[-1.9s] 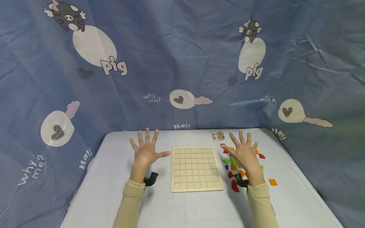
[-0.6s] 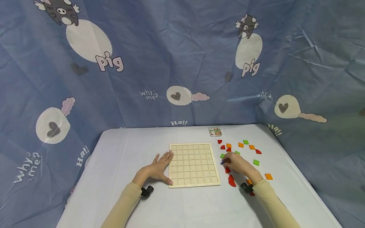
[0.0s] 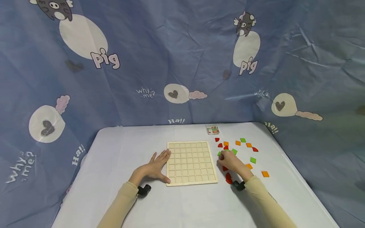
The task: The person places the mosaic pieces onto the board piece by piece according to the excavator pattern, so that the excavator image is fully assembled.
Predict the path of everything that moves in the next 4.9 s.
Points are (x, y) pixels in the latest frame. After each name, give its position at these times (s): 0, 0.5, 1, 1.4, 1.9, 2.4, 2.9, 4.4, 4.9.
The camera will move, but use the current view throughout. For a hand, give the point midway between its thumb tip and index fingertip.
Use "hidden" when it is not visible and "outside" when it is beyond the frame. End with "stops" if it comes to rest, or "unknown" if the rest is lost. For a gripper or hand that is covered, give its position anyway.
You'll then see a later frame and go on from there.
blue quarter-circle tile: (219, 161) (219, 160) (219, 160) (209, 153) stops
right hand: (215, 161) (215, 161) (213, 161) (205, 155) (203, 154) (203, 154) (208, 152) (223, 162) (221, 159)

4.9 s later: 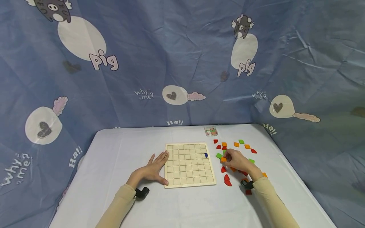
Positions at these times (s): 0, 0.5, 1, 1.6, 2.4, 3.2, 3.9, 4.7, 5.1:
orange square tile: (224, 160) (210, 159) (206, 161) stops
green square tile: (219, 156) hidden hidden hidden (219, 156) (219, 155) (216, 154) (201, 156) (199, 155)
right hand: (219, 161) (207, 160) (202, 161) (202, 162) (216, 155) (215, 156) (212, 155) (197, 156) (195, 156)

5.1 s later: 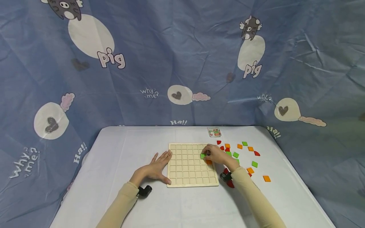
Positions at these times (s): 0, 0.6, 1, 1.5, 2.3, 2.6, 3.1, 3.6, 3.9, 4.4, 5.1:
green square tile: (236, 155) (236, 155) (236, 155) (236, 154) (235, 154) (228, 153) (209, 158) (203, 161) stops
right hand: (199, 156) (198, 157) (200, 154) (227, 152) (232, 155) (225, 154) (206, 160) (199, 162) (199, 162) (210, 158) (233, 161)

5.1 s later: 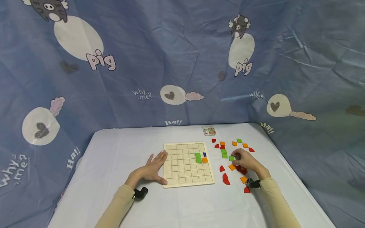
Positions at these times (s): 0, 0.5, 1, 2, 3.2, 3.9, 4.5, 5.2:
green square tile: (232, 158) (231, 158) (215, 156) (193, 161) stops
green square tile: (225, 156) (225, 156) (225, 156) (225, 156) hidden (225, 155) (225, 155) (195, 157)
right hand: (228, 159) (227, 159) (212, 158) (189, 161) (200, 155) (221, 156) (221, 157) (192, 158)

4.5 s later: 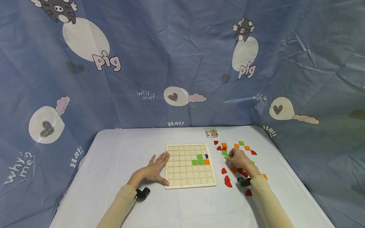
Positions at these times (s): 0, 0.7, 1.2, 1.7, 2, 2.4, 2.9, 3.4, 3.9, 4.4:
green square tile: (227, 157) (197, 158) (189, 162) stops
green square tile: (224, 153) (224, 153) (224, 153) (224, 153) (224, 153) (224, 152) (223, 152) (223, 152) (205, 152) (189, 157)
right hand: (223, 159) (195, 159) (186, 163) (185, 164) (186, 161) (207, 151) (220, 153) (218, 154) (201, 154) (185, 158)

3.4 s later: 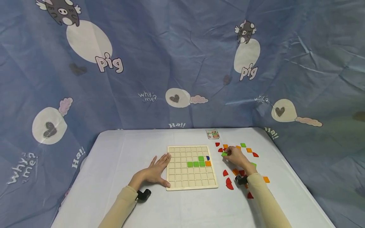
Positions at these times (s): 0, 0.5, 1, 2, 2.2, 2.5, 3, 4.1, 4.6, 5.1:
green square tile: (224, 154) (206, 154) (190, 158) stops
red quarter-circle tile: (221, 150) (221, 150) (221, 150) (221, 150) (221, 150) (221, 150) (220, 150) (211, 153) (197, 158) (196, 159)
right hand: (220, 155) (202, 155) (187, 159) (186, 159) (186, 159) (193, 153) (217, 149) (207, 153) (193, 159) (192, 159)

